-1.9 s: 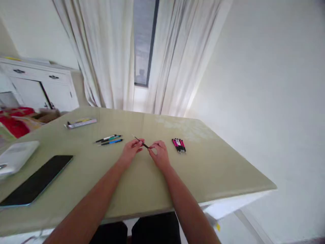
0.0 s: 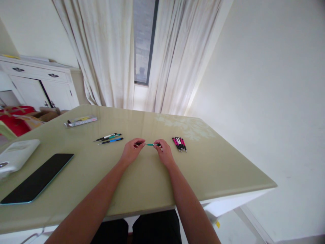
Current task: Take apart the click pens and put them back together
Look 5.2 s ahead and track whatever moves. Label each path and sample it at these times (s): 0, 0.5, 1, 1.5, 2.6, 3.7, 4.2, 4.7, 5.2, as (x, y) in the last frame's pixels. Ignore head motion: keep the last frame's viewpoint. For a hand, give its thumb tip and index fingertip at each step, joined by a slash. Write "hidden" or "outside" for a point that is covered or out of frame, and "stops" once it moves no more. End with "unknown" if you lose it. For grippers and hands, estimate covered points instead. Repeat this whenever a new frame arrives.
black pen grip with refill: (137, 145) (138, 144) (140, 142) (140, 141) (143, 144) (143, 143) stops
left hand: (145, 143)/(145, 141) (147, 145)/(144, 140) (146, 143)/(143, 138) (145, 142)/(143, 140) (149, 147)/(148, 144) (147, 146)/(146, 142) (147, 145)/(146, 141) (144, 143)/(145, 141) (144, 143)/(144, 134)
right hand: (155, 145)/(154, 145) (152, 146)/(151, 145) (151, 146)/(151, 145) (150, 147)/(152, 145) (151, 145)/(150, 147) (150, 145)/(147, 149) stops

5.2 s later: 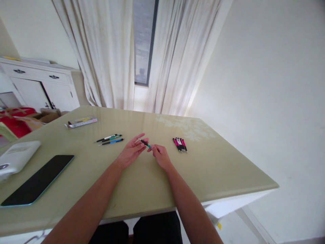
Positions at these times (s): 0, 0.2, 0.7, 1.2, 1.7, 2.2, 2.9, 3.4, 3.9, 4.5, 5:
green click pen barrel: (150, 147) (150, 147) (151, 147) (150, 147) (151, 146) (152, 147) (160, 147) (161, 140) (179, 141) stops
black pen grip with refill: (144, 142) (145, 143) (145, 142) (145, 144) (145, 142) (146, 143) (152, 144) (153, 145) (166, 146) (183, 148) (183, 148)
blue click pen barrel: (116, 141) (116, 141) (116, 141) (116, 141) (116, 141) (116, 141) (116, 141) (116, 141) (119, 141) (153, 149) (153, 147)
black pen grip with silver tip: (106, 144) (106, 144) (106, 144) (106, 144) (106, 144) (106, 144) (106, 144) (106, 144) (125, 147) (145, 151) (145, 147)
left hand: (145, 144)/(144, 135) (144, 142)/(143, 140) (144, 143)/(143, 135) (144, 142)/(143, 138) (143, 141)/(142, 140) (143, 141)/(143, 140) (150, 144)/(148, 144) (152, 149)/(150, 149) (118, 144)/(121, 140) (151, 151)/(152, 148) (148, 148)/(148, 147)
right hand: (151, 145)/(147, 151) (151, 145)/(147, 151) (152, 144)/(148, 151) (151, 145)/(147, 152) (151, 145)/(148, 151) (153, 143)/(148, 151) (164, 138)/(162, 138) (155, 142)/(155, 140) (182, 144)/(183, 140) (151, 148)/(150, 149) (156, 145)/(155, 145)

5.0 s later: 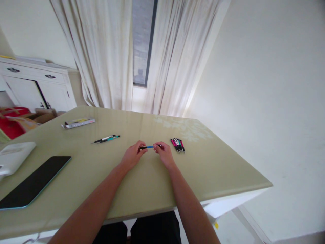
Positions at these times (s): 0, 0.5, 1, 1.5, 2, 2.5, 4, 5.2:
blue click pen barrel: (151, 147) (152, 147) (152, 147) (152, 148) (152, 148) (153, 147) (162, 144) (161, 145)
right hand: (154, 145)/(153, 146) (154, 145)/(154, 146) (154, 145)/(154, 146) (154, 145)/(154, 146) (154, 145)/(155, 146) (155, 144)/(155, 146) (162, 147)/(161, 149) (151, 150)/(153, 152)

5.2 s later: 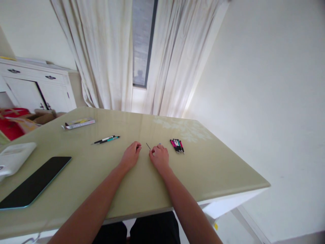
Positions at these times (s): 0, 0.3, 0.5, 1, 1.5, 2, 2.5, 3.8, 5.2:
black pen grip with silver tip: (138, 148) (136, 148) (137, 150) (142, 150) (141, 150) (141, 152) (142, 148) (152, 150) (152, 150)
thin ink refill: (149, 147) (146, 146) (145, 146) (145, 146) (145, 146) (145, 146) (145, 146) (145, 146) (141, 148)
left hand: (140, 147)/(141, 147) (139, 147)/(139, 148) (141, 147)/(141, 148) (141, 152)/(144, 149) (141, 151)/(143, 150) (145, 152)/(145, 152) (142, 143)/(139, 143) (134, 141)/(126, 148) (138, 149)/(143, 149)
right hand: (151, 151)/(152, 153) (146, 151)/(148, 151) (146, 149)/(145, 148) (145, 152)/(141, 150) (144, 151)/(142, 152) (150, 149)/(150, 150) (143, 149)/(142, 152) (162, 142)/(161, 144) (150, 147)/(147, 147)

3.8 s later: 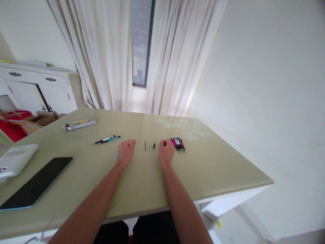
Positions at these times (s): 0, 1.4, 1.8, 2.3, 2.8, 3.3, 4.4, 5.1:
black pen grip with silver tip: (154, 146) (154, 146) (154, 146) (154, 146) (154, 146) hidden (144, 145) (145, 148)
thin ink refill: (145, 146) (141, 147) (140, 145) (136, 142) (136, 142) (139, 143) (131, 139) (137, 141)
left hand: (135, 140)/(127, 147) (139, 148)/(143, 148) (142, 146)/(145, 146) (136, 137)/(133, 138) (136, 137)/(132, 138) (145, 143)/(141, 144) (137, 139)/(135, 136) (145, 144)/(143, 141)
right hand: (163, 140)/(162, 143) (151, 146)/(148, 146) (151, 146)/(149, 145) (147, 146)/(146, 147) (146, 146)/(145, 147) (146, 145)/(146, 146) (147, 147)/(144, 145) (151, 143)/(150, 142)

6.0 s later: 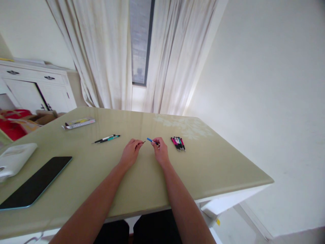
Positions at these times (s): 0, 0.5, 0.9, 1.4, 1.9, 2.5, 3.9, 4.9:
black pen grip with silver tip: (137, 146) (134, 146) (132, 145) (135, 144) (138, 145) (142, 144) (145, 145) (146, 143)

